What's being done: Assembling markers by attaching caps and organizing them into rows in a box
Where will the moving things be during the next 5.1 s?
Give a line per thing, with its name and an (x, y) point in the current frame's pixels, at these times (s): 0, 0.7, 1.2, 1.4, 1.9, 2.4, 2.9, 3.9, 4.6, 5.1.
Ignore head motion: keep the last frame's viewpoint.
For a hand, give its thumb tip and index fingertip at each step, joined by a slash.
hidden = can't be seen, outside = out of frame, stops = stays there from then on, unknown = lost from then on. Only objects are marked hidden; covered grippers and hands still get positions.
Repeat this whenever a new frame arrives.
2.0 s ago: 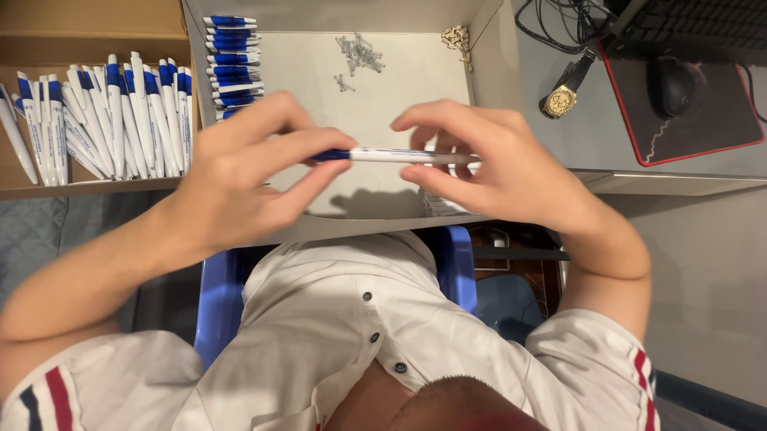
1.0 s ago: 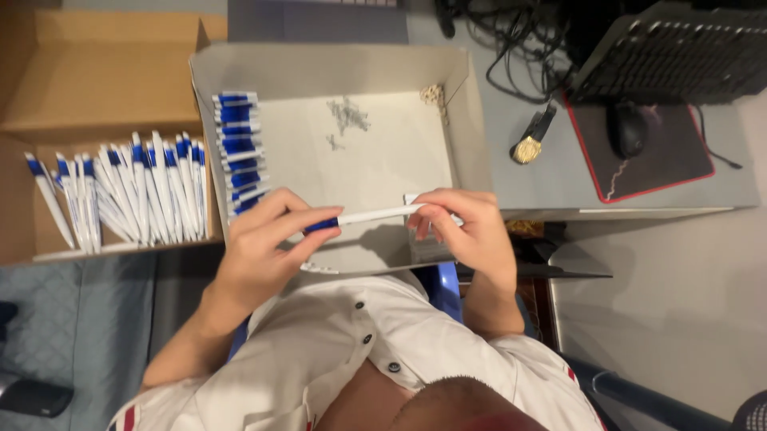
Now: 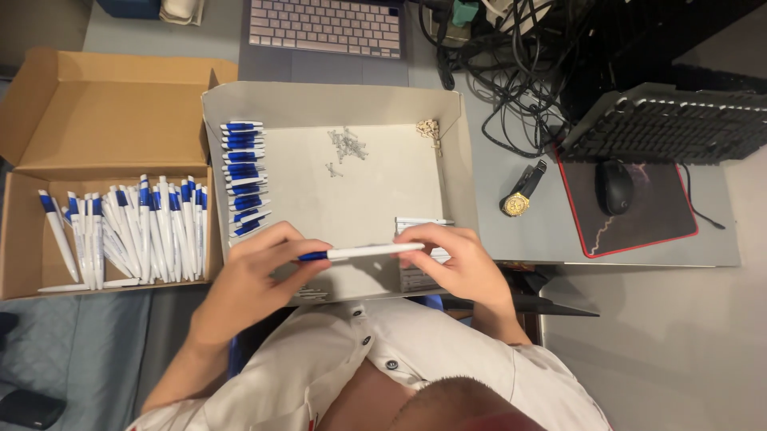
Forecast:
white pen with blue grip: (362, 251) (374, 240) (369, 249) (366, 231) (367, 190) (366, 184) (368, 188) (370, 201) (370, 205) (361, 203)
left hand: (323, 263)/(329, 253) (344, 255)/(351, 240) (335, 255)/(343, 246) (332, 244)/(338, 233) (334, 202)/(339, 187) (331, 194)/(336, 184) (334, 201)/(339, 188) (333, 214)/(340, 207) (338, 211)/(341, 198) (327, 215)/(326, 202)
right hand: (404, 254)/(394, 244) (416, 229)/(410, 231) (409, 256)/(402, 243) (414, 237)/(406, 218) (421, 185)/(410, 175) (427, 179)/(412, 170) (430, 179)/(413, 170) (429, 191)/(416, 191) (434, 199)/(424, 219) (416, 205)/(418, 173)

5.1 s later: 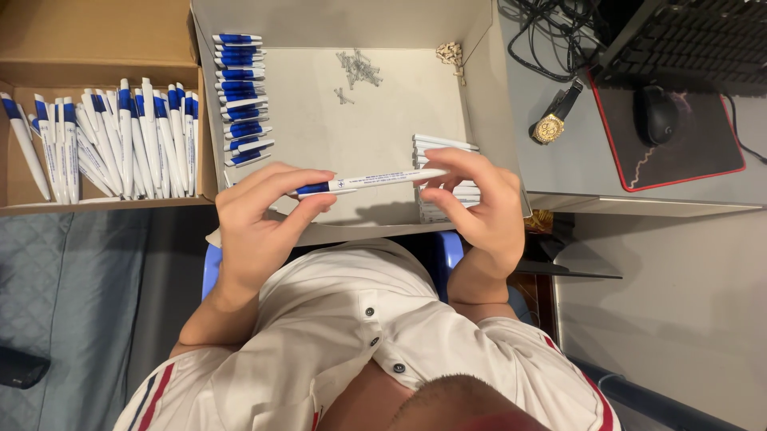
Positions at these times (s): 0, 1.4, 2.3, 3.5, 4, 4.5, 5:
white pen with blue grip: (369, 181) (374, 188) (381, 182) (372, 184) (363, 189) (73, 198) (79, 155)
left hand: (332, 192)/(331, 178) (344, 195)/(343, 179) (335, 191)/(337, 172) (336, 186)/(337, 177) (329, 194)/(323, 179) (1, 164)/(55, 155) outside/(37, 134)
right hand: (428, 186)/(432, 151) (442, 175)/(433, 202) (436, 177)/(433, 172) (432, 181)/(426, 178) (421, 188)/(412, 180) (422, 185)/(415, 186) (422, 186)/(415, 187)

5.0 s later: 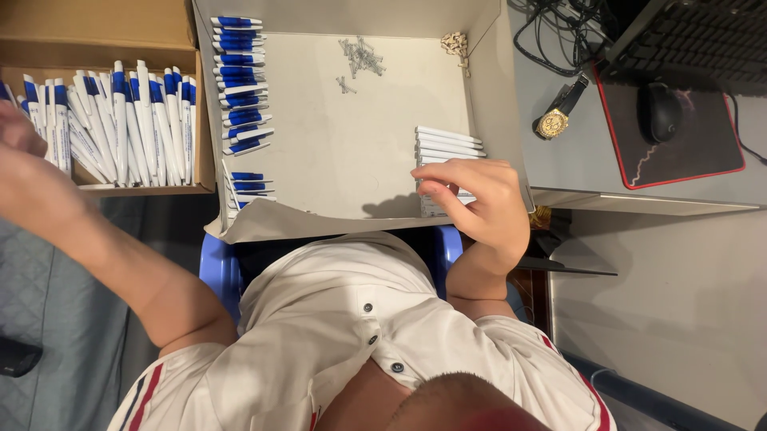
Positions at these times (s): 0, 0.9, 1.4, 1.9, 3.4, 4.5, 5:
white pen with blue grip: (70, 140) (78, 76) (99, 94) (98, 108) (106, 99) stops
left hand: outside/(25, 119) (92, 83)/(56, 56) (133, 98)/(113, 73) (142, 106)/(101, 87) (239, 382)/(204, 403) (289, 211)/(291, 209) (287, 207)/(290, 215)
right hand: (426, 179)/(418, 180) (425, 182)/(418, 183) (423, 182)/(416, 183) (423, 182)/(415, 181) (439, 144)/(433, 137) (438, 145)/(434, 131) (441, 147)/(432, 128)

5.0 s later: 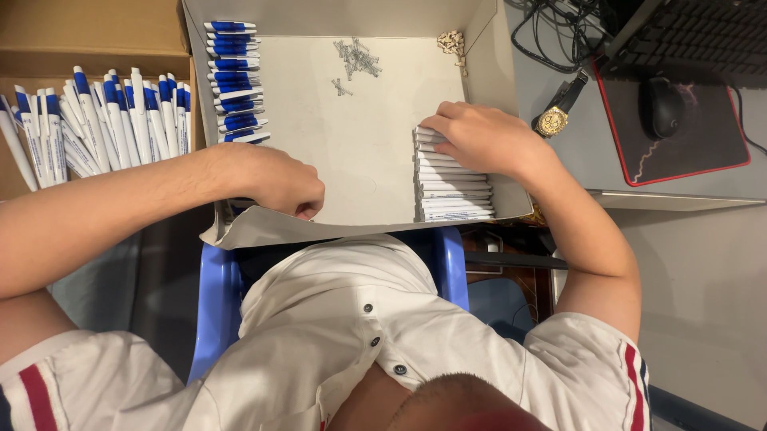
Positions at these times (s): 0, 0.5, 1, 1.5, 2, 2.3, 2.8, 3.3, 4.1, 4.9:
hollow white pen barrel: (431, 131) (431, 131) (431, 131) (433, 134) (427, 130) (424, 130) (424, 133) (424, 133) (434, 130) (451, 136)
thin white ink refill: hidden hidden (348, 147) (355, 73) (361, 81) (360, 79) (361, 70) (364, 29) (395, 126) (401, 134)
left hand: (285, 211)/(288, 218) (282, 210)/(286, 219) (331, 163)/(321, 162) (341, 88)/(328, 68) (330, 81)/(327, 85) (323, 80)/(323, 85) (320, 75)/(328, 77) (343, 41)/(332, 38) (393, 136)/(359, 134) (369, 139)/(379, 128)
right hand: (439, 148)/(429, 129) (443, 150)/(432, 132) (442, 150)/(434, 136) (444, 137)/(431, 133) (437, 134)/(423, 126) (435, 137)/(422, 128) (433, 139)/(420, 128) (433, 139)/(419, 129) (406, 145)/(406, 139) (426, 138)/(434, 137)

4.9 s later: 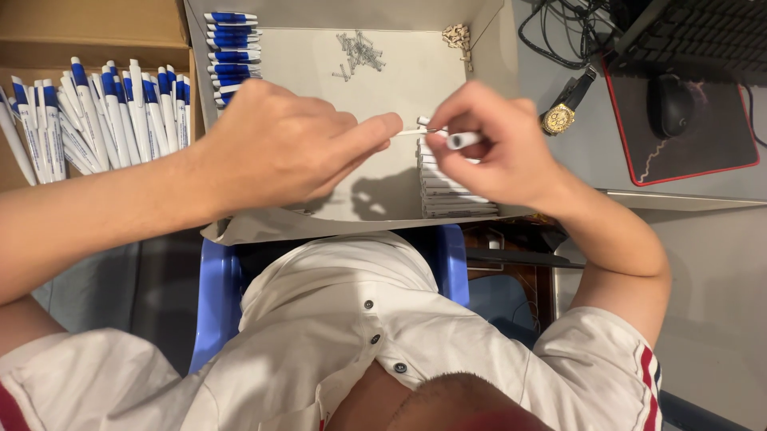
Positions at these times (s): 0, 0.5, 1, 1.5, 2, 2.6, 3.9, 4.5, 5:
hollow white pen barrel: (465, 140) (499, 156) (496, 158) (470, 167) (443, 171) (405, 161) (478, 30) hidden hidden
thin white ink refill: (405, 132) (400, 134) (402, 136) (403, 149) (398, 160) (391, 162) (385, 178) hidden hidden
small metal spring: (439, 132) (438, 134) (441, 137) (422, 149) (410, 155) (397, 162) (390, 186) hidden hidden
left hand: (372, 136)/(383, 125) (369, 124)/(357, 130) (371, 129)/(358, 133) (377, 142)/(372, 142) (388, 157)/(362, 156) (380, 158)/(349, 163) (372, 156)/(348, 160) (339, 158)/(352, 174) (337, 166)/(385, 166)
right hand: (430, 136)/(438, 134) (455, 139)/(469, 133) (454, 140)/(466, 134) (429, 156)/(437, 151) (408, 168)/(414, 159) (412, 167)/(392, 153) (463, 25)/(474, 43) (471, 32)/(475, 36) (472, 41)/(474, 51)

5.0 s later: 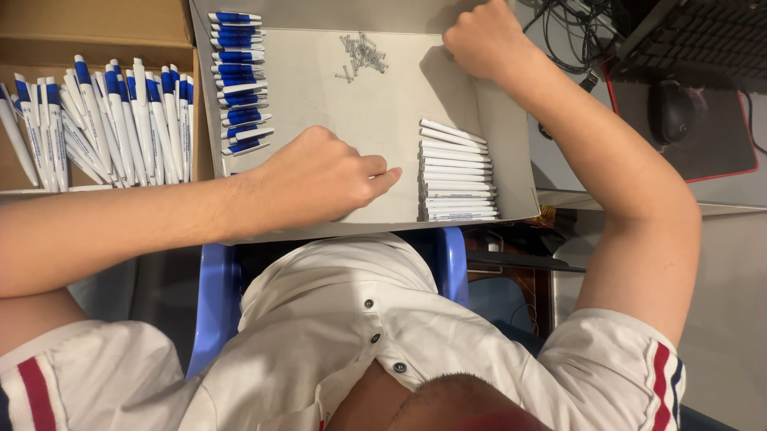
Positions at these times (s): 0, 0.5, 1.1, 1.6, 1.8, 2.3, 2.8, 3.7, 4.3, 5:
hollow white pen barrel: hidden hidden hidden (443, 77) (450, 119) hidden hidden hidden hidden hidden
left hand: (342, 168)/(390, 169) (342, 167)/(389, 168) (340, 166)/(385, 167) (361, 170)/(374, 169) (380, 179)/(384, 167) (378, 177)/(391, 182) (374, 174)/(385, 182) stops
right hand: (475, 46)/(477, 55) (462, 52)/(470, 54) (451, 55)/(456, 57) (438, 73)/(430, 66) (413, 118)/(414, 118) (408, 171)/(410, 177) (405, 178)/(406, 183) (404, 173)/(411, 182) (406, 174)/(408, 180) (402, 177)/(392, 176)

